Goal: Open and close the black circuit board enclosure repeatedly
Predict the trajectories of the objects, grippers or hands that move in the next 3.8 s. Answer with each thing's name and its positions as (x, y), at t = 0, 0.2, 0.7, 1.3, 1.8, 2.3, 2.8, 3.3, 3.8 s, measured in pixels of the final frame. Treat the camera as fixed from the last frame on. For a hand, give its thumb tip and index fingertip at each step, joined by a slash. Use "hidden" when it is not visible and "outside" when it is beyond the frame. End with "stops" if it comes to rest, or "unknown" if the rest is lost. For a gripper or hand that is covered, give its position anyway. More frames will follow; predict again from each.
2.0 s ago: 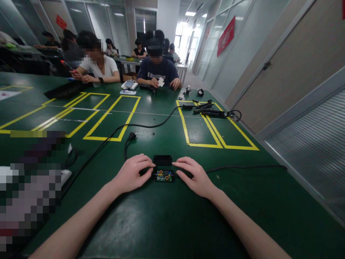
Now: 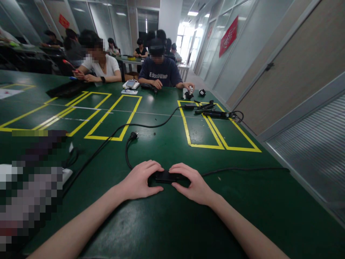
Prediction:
left hand: (161, 186)/(163, 174) (160, 184)/(162, 175) (162, 181)/(165, 173) (166, 184)/(168, 176) (167, 184)/(168, 177) (168, 184)/(170, 176) (165, 183)/(169, 177) (168, 182)/(168, 177) (168, 185)/(168, 172)
right hand: (173, 183)/(168, 174) (172, 184)/(166, 173) (170, 184)/(167, 174) (171, 183)/(168, 176) (172, 182)/(169, 178) (172, 182)/(170, 178) (175, 182)/(170, 180) (176, 186)/(169, 184) (174, 183)/(170, 176)

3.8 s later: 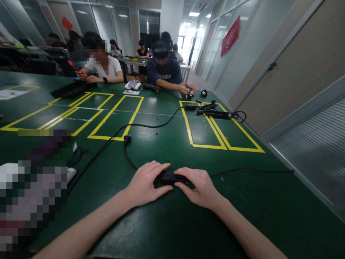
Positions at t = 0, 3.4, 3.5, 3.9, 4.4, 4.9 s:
green circuit board with power cord: hidden hidden (236, 149) (193, 161) (176, 184) (176, 180)
black plastic enclosure lid: (170, 176) hidden hidden (190, 152) (170, 169) (174, 165)
black plastic enclosure base: (169, 182) hidden (227, 149) (187, 171) (176, 198) (176, 195)
left hand: (171, 185)/(171, 172) (171, 192)/(175, 191) (171, 192)/(175, 191) (170, 187)/(175, 185) (173, 202)/(176, 178) (168, 192)/(176, 170)

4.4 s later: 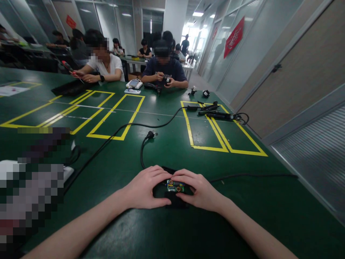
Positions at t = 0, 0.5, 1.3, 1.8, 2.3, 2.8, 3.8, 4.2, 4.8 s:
green circuit board with power cord: (175, 186) (175, 182) (172, 180) (170, 180) (169, 178) (171, 189) (167, 180) stops
black plastic enclosure base: (175, 201) (175, 198) (172, 195) (171, 194) (171, 194) (171, 194) (168, 185) stops
left hand: (171, 205)/(176, 180) (167, 194)/(175, 172) (162, 177)/(168, 175) (160, 178)/(165, 173) (160, 175)/(164, 172) (165, 206)/(167, 182) (155, 178)/(158, 179) (155, 179)/(157, 182) (155, 180)/(155, 185)
right hand: (179, 194)/(169, 182) (176, 189)/(171, 175) (180, 188)/(175, 173) (182, 202)/(176, 175) (183, 181)/(178, 173) (183, 187)/(184, 190) (181, 181)/(175, 179) (181, 182)/(176, 180) (182, 183)/(180, 187)

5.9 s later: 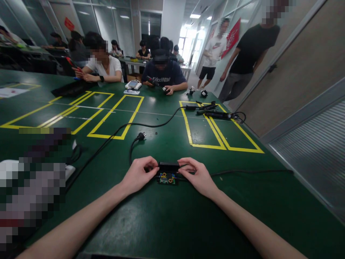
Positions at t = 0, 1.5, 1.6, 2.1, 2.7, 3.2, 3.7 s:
black plastic enclosure lid: (169, 168) (169, 179) (169, 179) (168, 178) (171, 178) (171, 178) (168, 174)
left hand: (158, 168)/(158, 171) (160, 190)/(165, 178) (160, 188)/(164, 178) (165, 183)/(169, 175) (170, 184)/(172, 176) (167, 182)/(169, 175) (169, 178)/(168, 175)
right hand: (176, 170)/(176, 164) (181, 186)/(179, 182) (178, 191)/(179, 183) (173, 186)/(170, 177) (174, 183)/(170, 176) (173, 180)/(170, 177) (178, 179)/(173, 179)

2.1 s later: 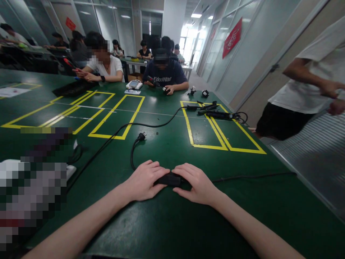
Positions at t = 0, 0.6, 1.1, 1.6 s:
right hand: (174, 187)/(171, 177) (175, 183)/(171, 176) (175, 181)/(172, 178) (180, 179)/(174, 180)

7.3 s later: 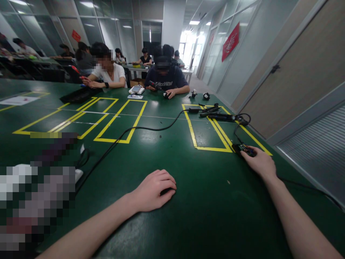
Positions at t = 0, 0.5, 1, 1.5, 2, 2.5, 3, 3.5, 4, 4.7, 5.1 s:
green circuit board with power cord: (245, 150) (222, 150) (178, 200) (181, 192) (179, 185) (177, 183) (176, 183) (174, 184) (173, 180) stops
black plastic enclosure lid: hidden hidden (179, 178) (181, 173) (175, 174) (174, 170) (174, 170) (174, 171) (173, 168) stops
black plastic enclosure base: (237, 150) (214, 152) (175, 215) (179, 205) (178, 196) (177, 201) (175, 198) (176, 198) (175, 194) stops
left hand: (174, 191)/(177, 193) (174, 191)/(176, 193) (179, 203)/(179, 187) (172, 205)/(184, 181) (170, 188)/(177, 177) (176, 207)/(177, 179) (173, 186)/(174, 178) (165, 182)/(170, 180) (169, 185)/(169, 175) (165, 178)/(168, 170) (161, 179)/(163, 179)
right hand: (240, 150)/(245, 148) (218, 154)/(219, 147) (181, 212)/(171, 197) (184, 201)/(175, 188) (181, 192)/(178, 181) (179, 190)/(175, 178) (178, 187)/(174, 180) (179, 188)/(174, 179) (181, 190)/(175, 173) (183, 180)/(178, 171) (188, 178)/(192, 182)

